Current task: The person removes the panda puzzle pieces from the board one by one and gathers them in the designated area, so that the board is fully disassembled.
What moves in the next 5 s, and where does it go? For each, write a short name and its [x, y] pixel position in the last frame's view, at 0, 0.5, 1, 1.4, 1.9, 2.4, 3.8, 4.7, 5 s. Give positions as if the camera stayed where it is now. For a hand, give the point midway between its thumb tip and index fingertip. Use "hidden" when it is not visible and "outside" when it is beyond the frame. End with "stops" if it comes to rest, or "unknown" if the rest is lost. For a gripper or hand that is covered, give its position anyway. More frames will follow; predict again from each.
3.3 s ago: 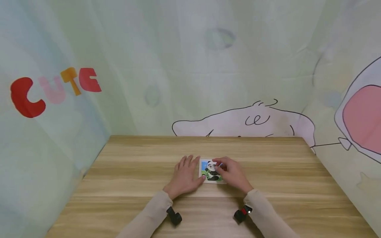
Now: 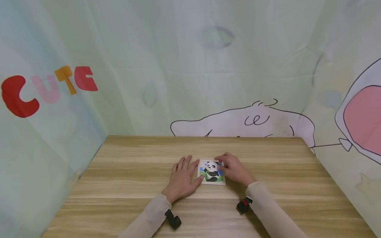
panda head puzzle piece: [211, 165] [211, 165] [210, 165] [210, 165] [210, 165] [210, 164] [239, 162] [246, 163] [246, 163]
left hand: [194, 167] [194, 167] [194, 167] [194, 167] [197, 166] [207, 180] stops
right hand: [209, 162] [204, 166] [205, 167] [204, 166] [205, 164] [206, 162] [225, 161] [209, 168] [209, 168]

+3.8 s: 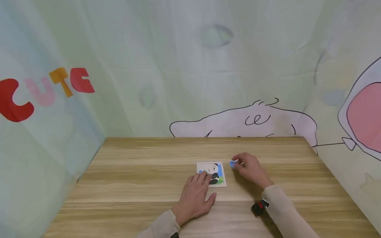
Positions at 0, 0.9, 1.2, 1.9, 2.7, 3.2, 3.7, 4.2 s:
panda ear and sky puzzle piece: [218, 167] [219, 167] [218, 168] [231, 160] [260, 164] stops
left hand: [207, 182] [209, 182] [209, 182] [210, 182] [210, 184] [211, 186] [212, 187] [212, 189]
right hand: [225, 162] [210, 169] [210, 169] [224, 155] [252, 161] [247, 160] [212, 164] [201, 170]

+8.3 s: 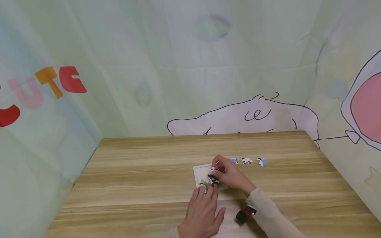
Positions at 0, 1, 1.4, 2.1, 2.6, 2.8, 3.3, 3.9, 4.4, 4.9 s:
panda chest puzzle piece: [213, 175] [248, 169] stops
panda shoulder and sky puzzle piece: [218, 176] [218, 176] [218, 176] [219, 176] [228, 167] [248, 166] [262, 171] stops
left hand: [212, 195] [212, 195] [212, 195] [213, 195] [212, 195] [212, 195] [212, 195] [212, 196] [211, 201] [210, 202]
right hand: [205, 168] [240, 166] [219, 170] [210, 177] [222, 165] [240, 164] [256, 167] [210, 173] [197, 177] [196, 178]

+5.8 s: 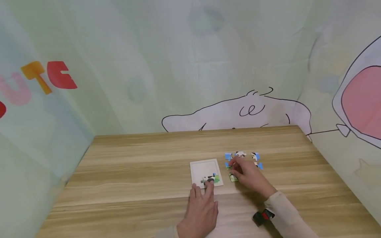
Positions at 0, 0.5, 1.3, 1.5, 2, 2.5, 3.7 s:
panda belly puzzle piece: [207, 180] [207, 180] [208, 182] [213, 174] [247, 178] [247, 178] [251, 178]
right hand: [222, 169] [213, 170] [202, 177] [207, 168] [240, 174] [239, 175] [209, 176]

